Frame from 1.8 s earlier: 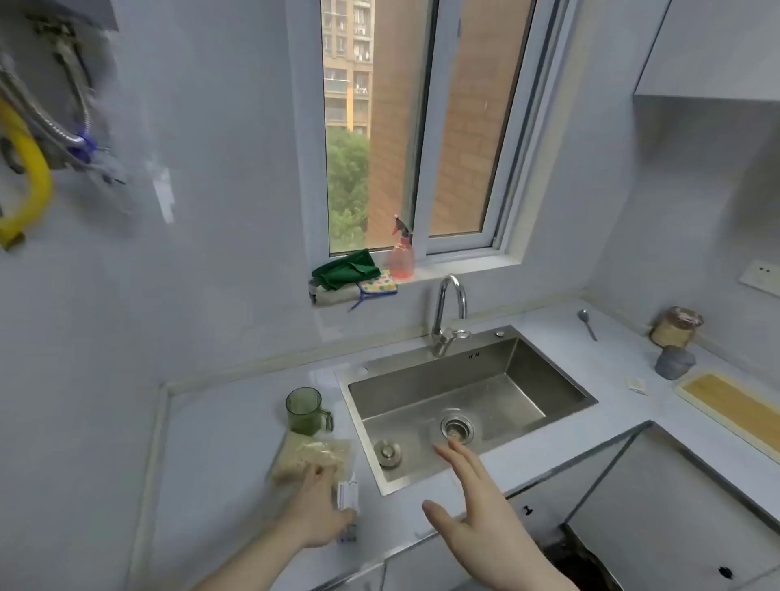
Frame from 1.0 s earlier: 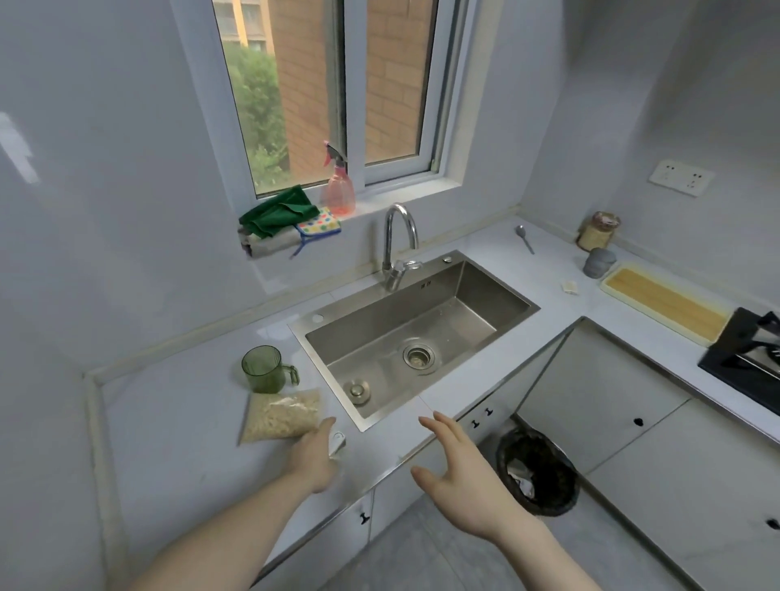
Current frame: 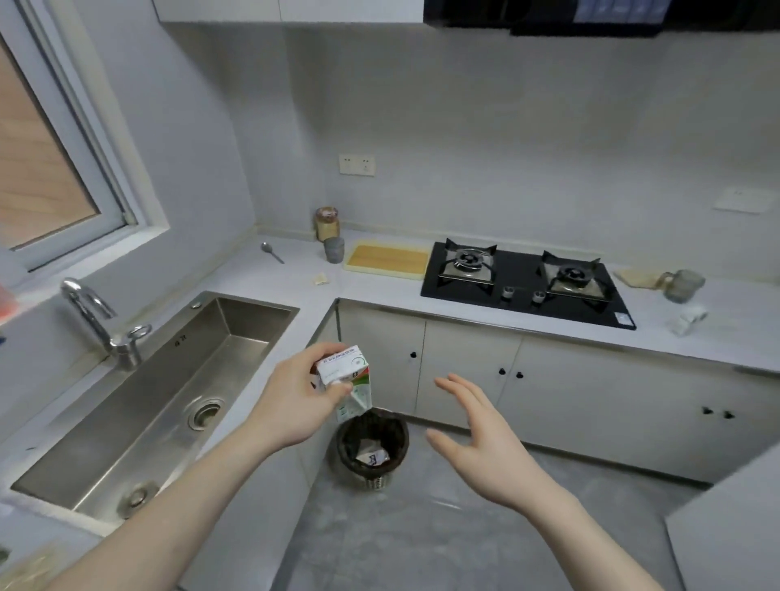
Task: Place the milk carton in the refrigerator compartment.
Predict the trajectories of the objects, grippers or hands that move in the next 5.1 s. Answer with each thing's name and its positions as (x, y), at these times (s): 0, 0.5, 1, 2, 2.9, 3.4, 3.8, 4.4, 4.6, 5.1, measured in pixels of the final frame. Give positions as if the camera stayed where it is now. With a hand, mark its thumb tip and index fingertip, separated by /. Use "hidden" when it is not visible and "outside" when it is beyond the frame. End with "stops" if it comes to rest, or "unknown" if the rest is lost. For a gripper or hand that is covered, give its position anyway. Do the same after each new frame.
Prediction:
white and green milk carton: (347, 381) (509, 356) (579, 307) (685, 281) (701, 324) (703, 328) (716, 319) (711, 321) (715, 318) outside
white and green milk carton: (689, 320) (689, 320) (689, 320) (689, 320) (689, 320) (689, 320) (695, 319) (705, 316) (709, 315) outside
left hand: (342, 386)/(350, 351) (509, 356)/(511, 322) (582, 306)/(588, 280) (689, 280)/(695, 265) (705, 323)/(703, 316) (705, 328)/(707, 319) (721, 319)/(717, 309) (720, 320)/(720, 304) (730, 317)/(719, 303) outside
right hand: (431, 429)/(435, 377) (598, 409)/(601, 361) (661, 356)/(669, 322) (776, 313)/outside outside (779, 313)/outside outside outside outside outside

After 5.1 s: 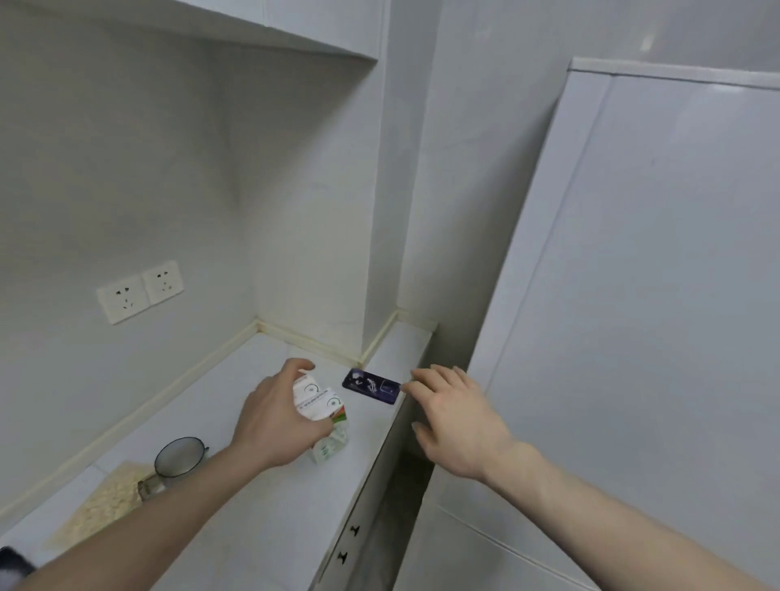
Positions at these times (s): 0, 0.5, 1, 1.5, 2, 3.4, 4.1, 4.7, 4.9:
white and green milk carton: (327, 426) (347, 394) (326, 452) outside outside (577, 497) (687, 319) (673, 305) (677, 302)
white and green milk carton: (306, 390) (326, 353) (305, 400) (300, 536) outside (548, 424) (651, 296) (622, 303) (622, 304)
white refrigerator door: (634, 329) (634, 329) (709, 379) outside hidden outside stops
left hand: (331, 425)/(315, 371) (350, 392)/(341, 331) (331, 451)/(320, 379) outside/(326, 524) outside (590, 492)/(592, 404) (699, 311)/(674, 261) (692, 302)/(655, 259) (697, 272)/(647, 254)
right hand: (418, 424)/(403, 385) (452, 412)/(452, 377) (437, 493)/(439, 467) outside outside outside/(704, 532) (647, 331)/(683, 319) (644, 317)/(671, 307) (651, 316)/(679, 308)

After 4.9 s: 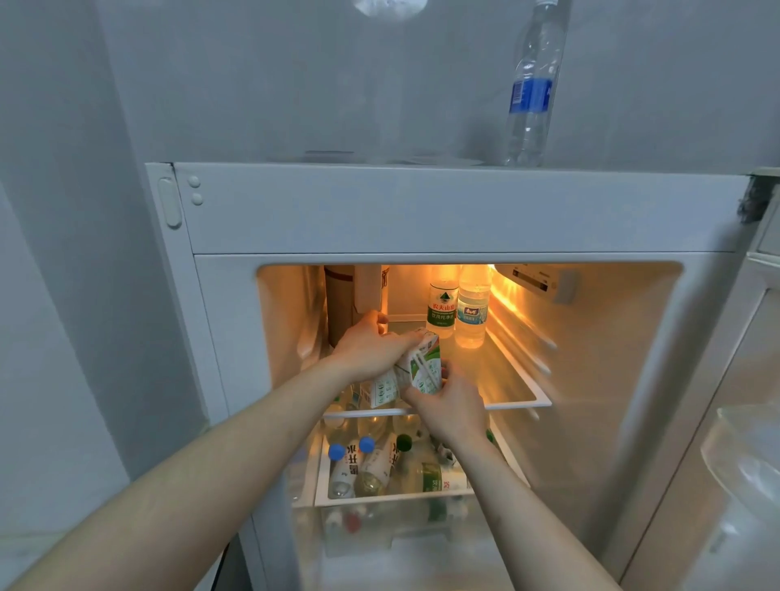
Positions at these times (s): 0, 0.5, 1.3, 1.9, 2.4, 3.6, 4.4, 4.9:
white refrigerator door: (721, 439) (721, 439) (721, 439) (721, 439) (721, 439) (721, 439) hidden (498, 513)
left hand: (422, 334)/(388, 319) (371, 371)/(372, 332) (353, 456)/(358, 384) outside unknown
right hand: (405, 386)/(425, 368) (406, 372)/(432, 361) (404, 462)/(435, 406) outside unknown

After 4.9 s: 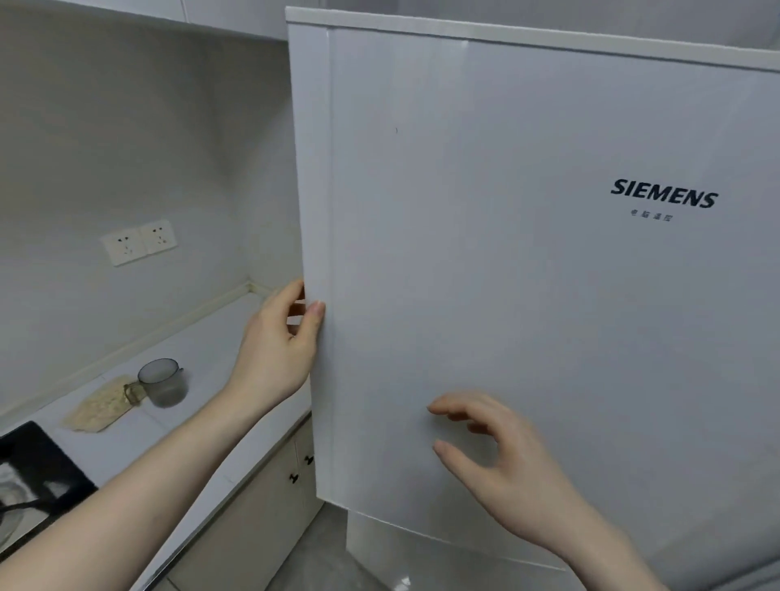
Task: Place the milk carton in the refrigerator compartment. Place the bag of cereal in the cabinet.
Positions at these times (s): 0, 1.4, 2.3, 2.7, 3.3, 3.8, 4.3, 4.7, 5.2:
white refrigerator door: (542, 305) (525, 272) hidden hidden hidden hidden hidden hidden hidden
clear bag of cereal: (101, 405) (101, 405) (101, 405) (101, 405) (101, 405) (101, 405) (103, 398) (100, 395) (32, 429)
left hand: (317, 301)/(328, 284) (358, 361)/(375, 313) outside outside outside outside outside outside outside
right hand: (440, 447)/(433, 418) (439, 394)/(432, 356) (108, 514)/(72, 473) (62, 522)/(6, 504) outside (88, 441)/(73, 424) (94, 438)/(96, 427) (95, 417)/(83, 419) (26, 389)/(3, 385)

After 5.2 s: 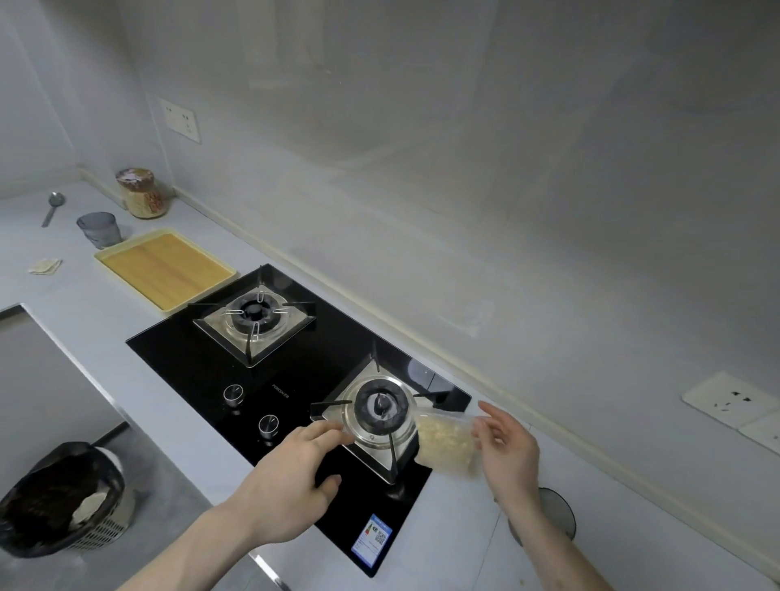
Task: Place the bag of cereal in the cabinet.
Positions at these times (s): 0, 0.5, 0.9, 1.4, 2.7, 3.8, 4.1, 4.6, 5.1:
clear bag of cereal: (447, 441) (263, 456) outside outside outside (92, 201) (112, 208) stops
left hand: (340, 474)/(357, 431) (220, 432)/(223, 441) outside outside outside outside outside outside outside
right hand: (480, 423)/(478, 406) (277, 414)/(269, 397) (5, 426)/outside outside outside (72, 169)/(77, 173) (101, 180)/(107, 184) outside outside

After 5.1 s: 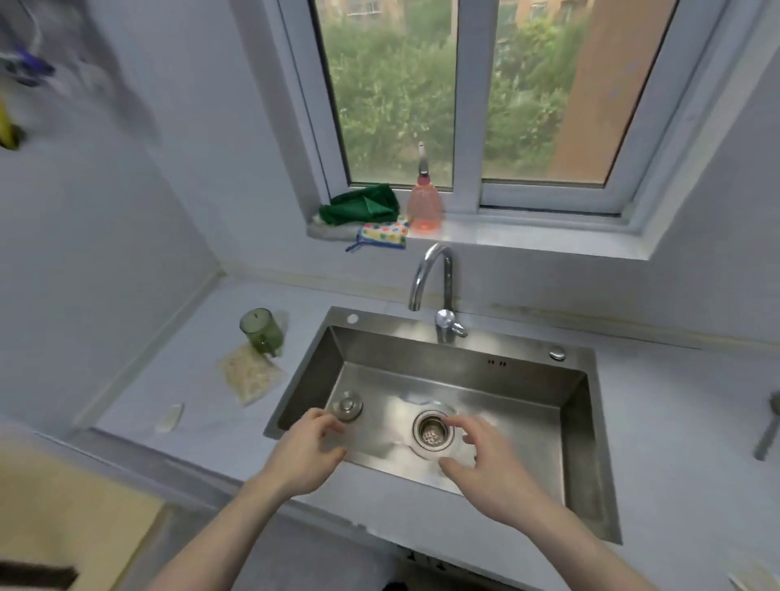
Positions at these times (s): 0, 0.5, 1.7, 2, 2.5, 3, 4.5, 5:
clear bag of cereal: (250, 372) (250, 372) (332, 385) (430, 388) (628, 478) outside outside outside
left hand: (346, 451)/(344, 435) (261, 417)/(260, 395) (302, 361)/(307, 369) (413, 367)/(417, 370) (637, 432)/(654, 447) outside outside outside
right hand: (443, 460)/(440, 423) (321, 401)/(323, 374) (388, 447)/(396, 415) (480, 486)/(498, 448) outside outside outside outside

